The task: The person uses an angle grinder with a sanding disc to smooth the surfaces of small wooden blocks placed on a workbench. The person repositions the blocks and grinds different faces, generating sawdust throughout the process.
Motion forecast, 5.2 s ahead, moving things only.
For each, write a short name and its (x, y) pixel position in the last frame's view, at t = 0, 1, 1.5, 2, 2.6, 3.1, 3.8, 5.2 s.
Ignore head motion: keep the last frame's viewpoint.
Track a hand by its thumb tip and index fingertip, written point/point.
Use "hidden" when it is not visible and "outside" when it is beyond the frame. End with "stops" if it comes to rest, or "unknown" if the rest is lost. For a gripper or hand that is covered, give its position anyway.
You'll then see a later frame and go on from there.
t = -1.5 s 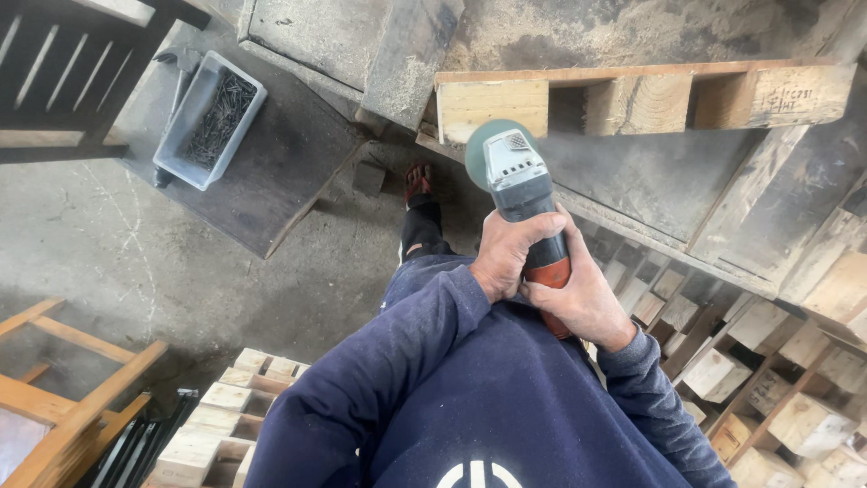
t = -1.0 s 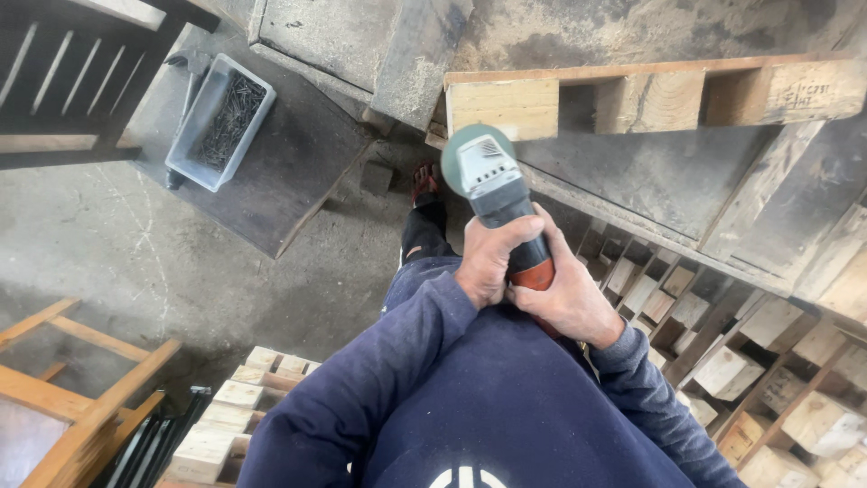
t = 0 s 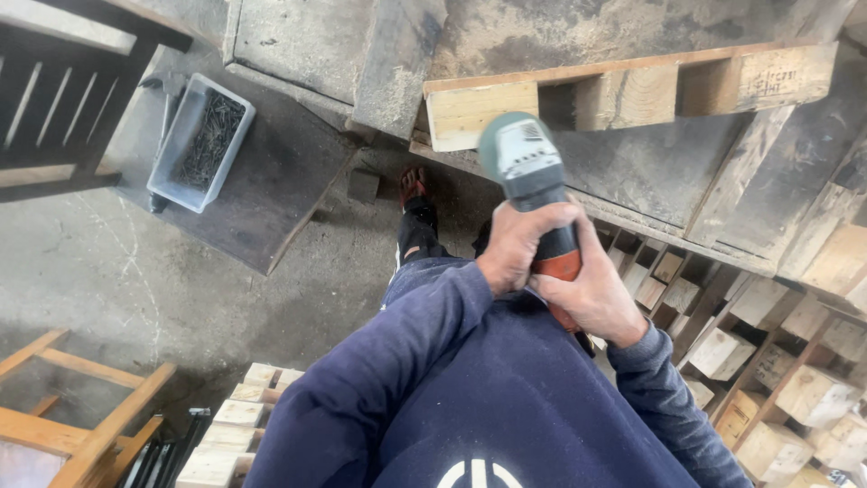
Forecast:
orange and black angle grinder with green sanding disc: (542, 203) (493, 166) (508, 166) (529, 161) (580, 159) (536, 170) (581, 177) (560, 190)
left hand: (568, 212)/(566, 205) (519, 169)/(521, 166) (533, 167)/(533, 161) (554, 162)/(552, 155) (608, 161)/(601, 155) (561, 172)/(558, 165) (610, 181)/(604, 174) (591, 181)/(586, 174)
right hand: (535, 281)/(562, 202) (496, 247)/(515, 176) (515, 244)/(530, 158) (542, 240)/(554, 147) (577, 234)/(607, 154) (550, 247)/(564, 156) (582, 252)/(615, 169) (569, 258)/(579, 178)

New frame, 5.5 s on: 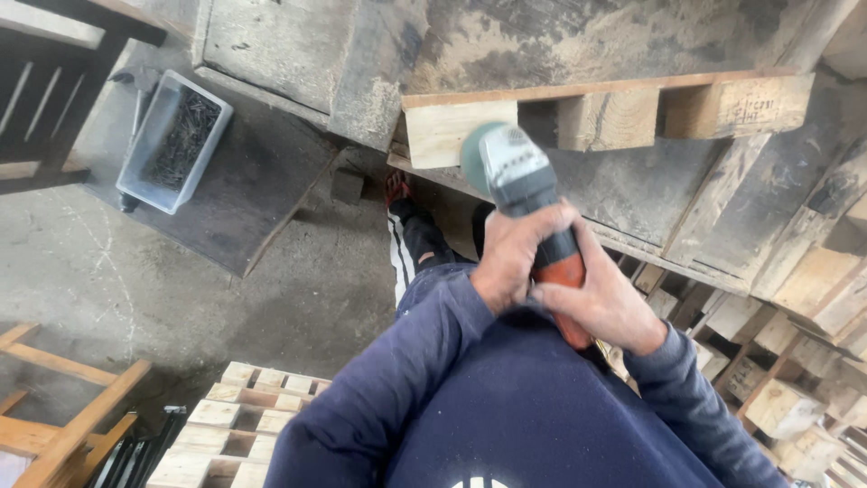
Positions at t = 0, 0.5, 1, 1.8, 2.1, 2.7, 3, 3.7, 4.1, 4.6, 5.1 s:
orange and black angle grinder with green sanding disc: (534, 210) (499, 218) (489, 213) (486, 224) (520, 221) (582, 215) (537, 219) (519, 207) (584, 198) (512, 204) (622, 228)
left hand: (564, 214)/(563, 205) (524, 213)/(522, 202) (518, 217)/(516, 207) (511, 228)/(508, 214) (547, 229)/(545, 216) (614, 230)/(607, 220) (566, 230)/(564, 216) (542, 214)/(544, 204) (605, 209)/(603, 201) (537, 213)/(535, 204) (649, 246)/(641, 234)
right hand: (536, 292)/(556, 208) (513, 296)/(523, 208) (509, 298)/(518, 201) (504, 304)/(517, 209) (527, 302)/(547, 210) (566, 292)/(599, 226) (540, 302)/(573, 208) (522, 288)/(556, 195) (560, 280)/(619, 192) (516, 291)/(550, 192) (593, 297)/(651, 233)

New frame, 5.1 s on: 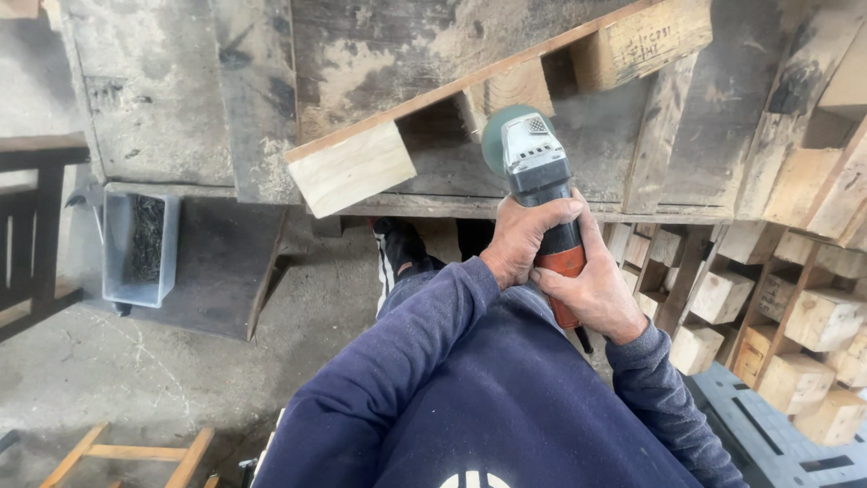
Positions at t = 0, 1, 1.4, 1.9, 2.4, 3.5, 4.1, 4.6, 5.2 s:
orange and black angle grinder with green sanding disc: (545, 198) (549, 208) (610, 181) (626, 151) (621, 157) (611, 127) (627, 146) (610, 128) (628, 127)
left hand: (572, 208)/(568, 196) (581, 219)/(573, 207) (643, 187)/(628, 176) (653, 141)/(641, 138) (657, 149)/(646, 142) (638, 114)/(628, 112) (647, 126)/(632, 118) (641, 118)/(627, 113) (654, 108)/(633, 104)
right hand: (535, 274)/(578, 191) (550, 280)/(582, 199) (613, 249)/(637, 170) (645, 214)/(646, 126) (625, 223)/(645, 139) (660, 184)/(636, 100) (669, 199)/(635, 107) (668, 185)/(632, 101) (671, 181)/(638, 93)

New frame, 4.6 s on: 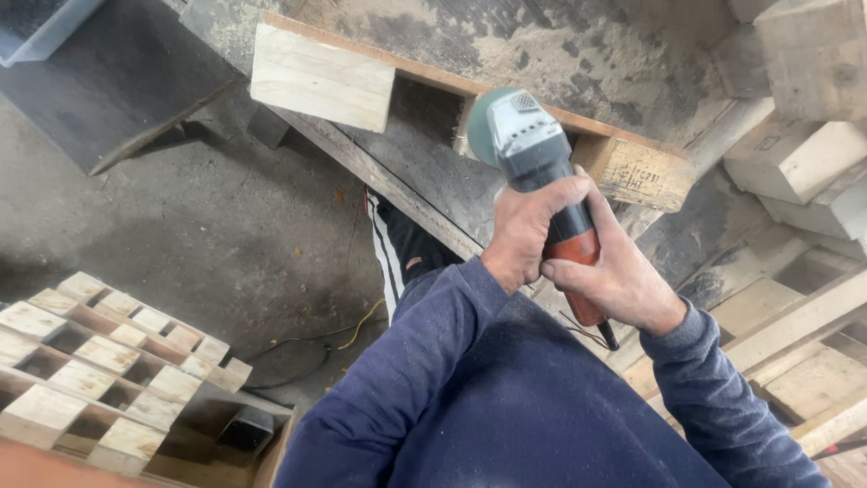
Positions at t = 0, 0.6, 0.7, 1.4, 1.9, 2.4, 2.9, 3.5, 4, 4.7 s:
orange and black angle grinder with green sanding disc: (549, 187) (563, 199) (561, 180) (569, 209) (530, 207) (593, 230) (546, 239) (610, 249) (639, 263) (684, 293)
left hand: (578, 197)/(573, 187) (594, 196)/(584, 182) (595, 191)/(589, 179) (603, 219)/(595, 204) (560, 216)/(553, 201) (621, 245)/(614, 227) (575, 251)/(566, 232) (637, 267)/(628, 249) (676, 287)/(659, 260) (712, 316)/(698, 297)
right hand: (555, 277)/(587, 180) (560, 276)/(596, 175) (564, 268)/(603, 171) (567, 292)/(607, 195) (542, 295)/(571, 196) (577, 307)/(630, 223) (546, 317)/(583, 228) (588, 324)/(643, 249) (610, 332)/(664, 268) (647, 344)/(704, 299)

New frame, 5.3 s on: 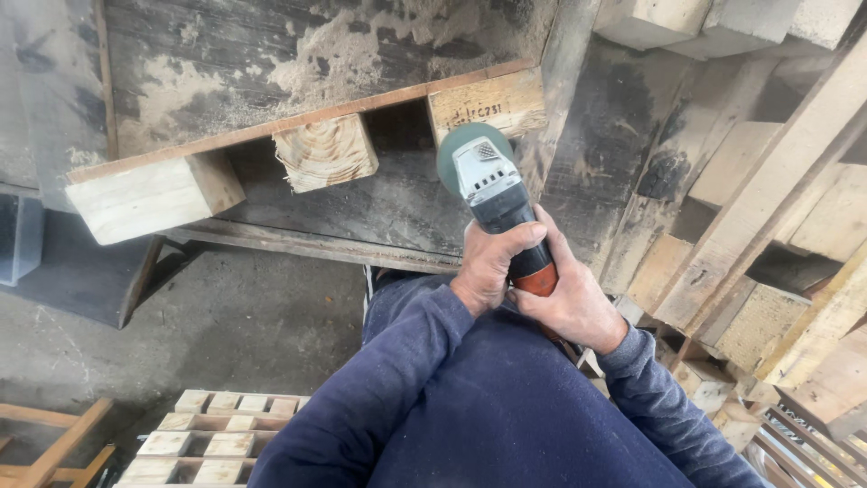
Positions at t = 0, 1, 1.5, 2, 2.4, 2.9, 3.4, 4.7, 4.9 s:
orange and black angle grinder with green sanding disc: (507, 217) (591, 204) (596, 197) (603, 197) (642, 195) (511, 191) (503, 192) (598, 187) (588, 178)
left hand: (536, 228)/(531, 211) (625, 217)/(616, 202) (631, 211)/(623, 199) (634, 212)/(626, 200) (674, 218)/(665, 199) (543, 197)/(539, 186) (530, 198)/(531, 187) (625, 196)/(624, 189) (618, 188)/(613, 175)
right hand: (518, 293)/(543, 201) (584, 278)/(623, 196) (584, 269)/(626, 189) (584, 268)/(633, 194) (610, 266)/(663, 203) (519, 271)/(554, 182) (506, 270)/(544, 180) (577, 261)/(633, 184) (569, 258)/(627, 174)

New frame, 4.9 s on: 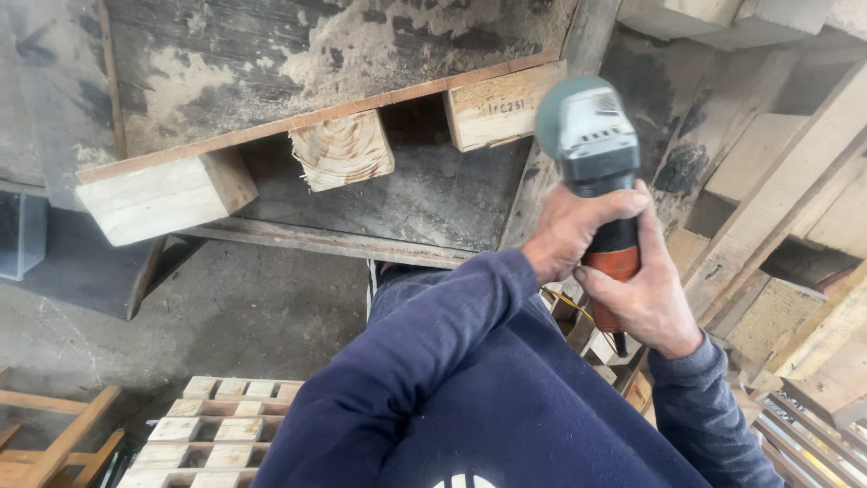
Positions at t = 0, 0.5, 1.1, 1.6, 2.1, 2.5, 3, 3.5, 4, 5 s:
orange and black angle grinder with green sanding disc: (601, 187) (510, 177) (528, 167) (562, 171) (592, 180) (567, 184) (527, 188) (562, 187) (595, 184) (521, 191)
left hand: (634, 200)/(627, 183) (536, 174)/(537, 164) (556, 170)/(558, 160) (593, 176)/(589, 163) (625, 188)/(621, 179) (598, 191)/(591, 176) (555, 191)/(553, 179) (594, 191)/(589, 177) (629, 192)/(623, 181) (552, 195)/(548, 181)
right hand: (581, 271)/(642, 181) (519, 257)/(550, 155) (533, 249)/(572, 149) (562, 252)/(601, 157) (588, 259)/(636, 168) (565, 266)/(606, 169) (537, 265)/(565, 166) (567, 264)/(603, 169) (592, 265)/(633, 172) (538, 273)/(559, 173)

